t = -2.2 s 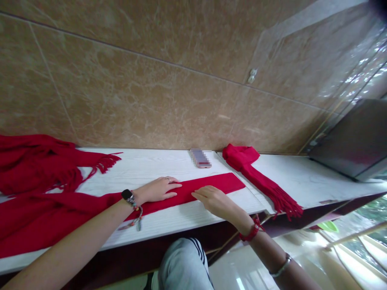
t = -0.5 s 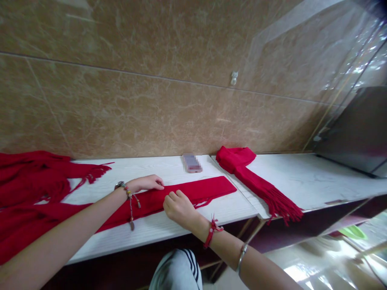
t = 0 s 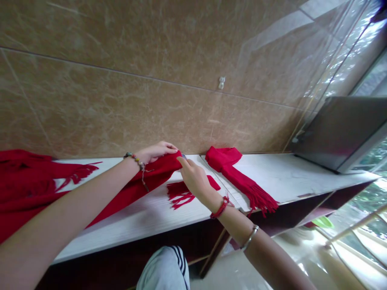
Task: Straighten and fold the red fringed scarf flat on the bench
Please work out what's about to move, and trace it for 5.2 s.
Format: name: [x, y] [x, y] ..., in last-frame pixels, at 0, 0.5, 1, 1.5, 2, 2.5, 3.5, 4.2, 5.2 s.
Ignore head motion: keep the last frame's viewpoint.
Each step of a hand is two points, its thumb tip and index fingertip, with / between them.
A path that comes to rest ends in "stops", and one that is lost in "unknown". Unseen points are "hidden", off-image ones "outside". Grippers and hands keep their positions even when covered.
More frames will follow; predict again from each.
red fringed scarf: [124, 198] [124, 196] [131, 195] [124, 204] [123, 200] [124, 202] [128, 202] stops
left hand: [181, 153]/[180, 154] [208, 165]/[209, 166] [187, 193]/[190, 184] [185, 192]/[194, 174] [183, 177]/[190, 171] [188, 192]/[196, 184] [191, 188]/[195, 187] [191, 185]/[195, 185] [188, 192]/[202, 190]
right hand: [184, 167]/[177, 161] [218, 177]/[210, 172] [216, 179]/[213, 178] [215, 170]/[210, 167] [218, 176]/[211, 174] [218, 183]/[210, 176] [216, 183]/[210, 181] [221, 183]/[214, 179] [208, 184]/[204, 177]

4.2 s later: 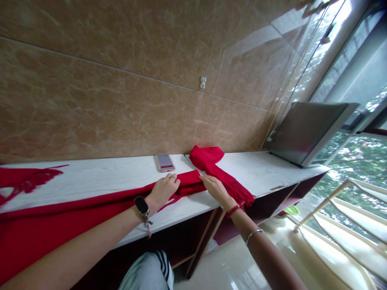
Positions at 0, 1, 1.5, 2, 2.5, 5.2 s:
red fringed scarf: [100, 209] [99, 208] [99, 209] [98, 209] [100, 212] [84, 222]
left hand: [173, 186]/[177, 186] [169, 194]/[184, 191] [178, 193]/[182, 184] [174, 194]/[180, 185] [174, 194]/[180, 186] outside/[10, 206]
right hand: [204, 183]/[197, 179] [191, 184]/[188, 177] [189, 185]/[186, 178] [195, 179]/[190, 173] [198, 186]/[197, 181] unknown

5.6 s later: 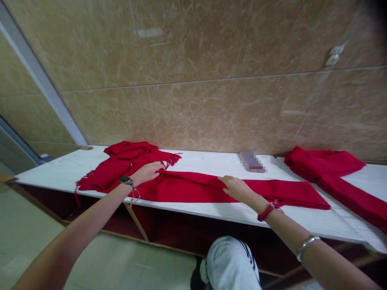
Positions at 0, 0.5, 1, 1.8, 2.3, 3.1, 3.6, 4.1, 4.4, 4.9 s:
red fringed scarf: [187, 187] [186, 188] [184, 193] [183, 186] [184, 186] [173, 184] [177, 183] [177, 183] [182, 183] [181, 181]
left hand: [158, 172]/[164, 171] [155, 176]/[158, 175] [153, 188]/[162, 180] [144, 184]/[152, 184] [162, 189]/[173, 184] [203, 192]/[211, 184] [202, 190]/[206, 180] stops
right hand: [224, 189]/[218, 180] [232, 181]/[226, 181] [239, 196]/[225, 190] [243, 195]/[229, 187] [240, 195]/[228, 189] [233, 193]/[225, 187] [230, 191]/[228, 181] [285, 190]/[279, 184] [270, 189]/[261, 181] [270, 181]/[267, 169]

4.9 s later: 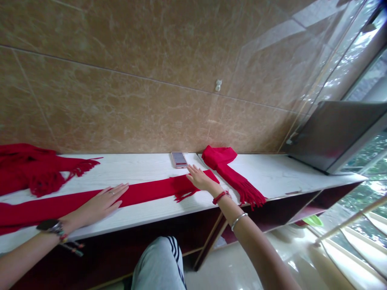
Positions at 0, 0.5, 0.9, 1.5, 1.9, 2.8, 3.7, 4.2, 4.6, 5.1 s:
red fringed scarf: [88, 199] [93, 199] [79, 202] [95, 201] [90, 203] [66, 208] stops
left hand: [122, 202]/[129, 190] [121, 202]/[129, 190] [150, 186]/[157, 176] [164, 190]/[168, 179] [152, 186]/[154, 181] [140, 206]/[148, 189] [138, 200]/[146, 188] stops
right hand: [188, 176]/[187, 167] [203, 175]/[201, 169] [173, 181]/[172, 176] [177, 182]/[172, 177] [171, 190]/[167, 187] [153, 198]/[150, 197] [180, 193]/[174, 187] [153, 198]/[152, 188] [196, 187]/[193, 185] [149, 197]/[149, 186]

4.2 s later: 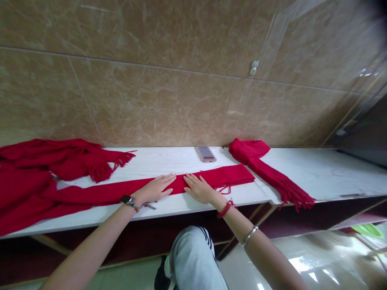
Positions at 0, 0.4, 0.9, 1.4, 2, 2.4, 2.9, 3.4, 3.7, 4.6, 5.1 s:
red fringed scarf: [118, 192] [120, 191] [119, 191] [124, 188] [124, 189] [118, 190] [117, 189] [117, 189] [111, 190] [177, 178] [165, 177]
left hand: [172, 190]/[177, 178] [173, 189]/[178, 178] [171, 189]/[176, 178] [171, 188]/[175, 177] [171, 187]/[176, 177] [172, 186]/[177, 178] [184, 176]/[181, 178] [181, 178]/[177, 177] [181, 178]/[176, 178] [235, 140]/[232, 141] [242, 160]/[240, 159]
right hand: [186, 188]/[183, 179] [226, 180]/[223, 178] [182, 187]/[180, 177] [227, 179]/[221, 177] [212, 175]/[211, 169] [187, 191]/[183, 190] [189, 189]/[187, 189] [188, 186]/[189, 188] [188, 187]/[187, 188] [246, 153]/[237, 145] [253, 172]/[244, 167]

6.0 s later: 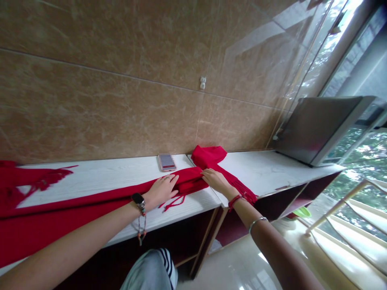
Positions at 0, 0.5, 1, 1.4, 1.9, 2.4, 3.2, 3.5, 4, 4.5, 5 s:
red fringed scarf: [103, 206] [103, 207] [99, 207] [103, 205] [101, 206] [103, 208] [106, 209] [105, 212] [88, 219] [74, 222] [96, 207]
left hand: [176, 189]/[179, 176] [173, 182]/[180, 175] [176, 186]/[185, 181] [175, 180]/[186, 177] [174, 181]/[186, 178] [170, 192]/[186, 182] [187, 187]/[188, 177] [187, 186]/[187, 177] [166, 179]/[168, 174] [68, 220]/[66, 201] [78, 202]/[81, 187]
right hand: [202, 176]/[201, 177] [202, 175]/[200, 174] [207, 180]/[200, 174] [208, 180]/[201, 174] [208, 181]/[201, 174] [209, 182]/[201, 175] [193, 178]/[189, 173] [201, 177]/[198, 173] [177, 173]/[172, 172] [130, 193]/[127, 191] [147, 174]/[143, 175]

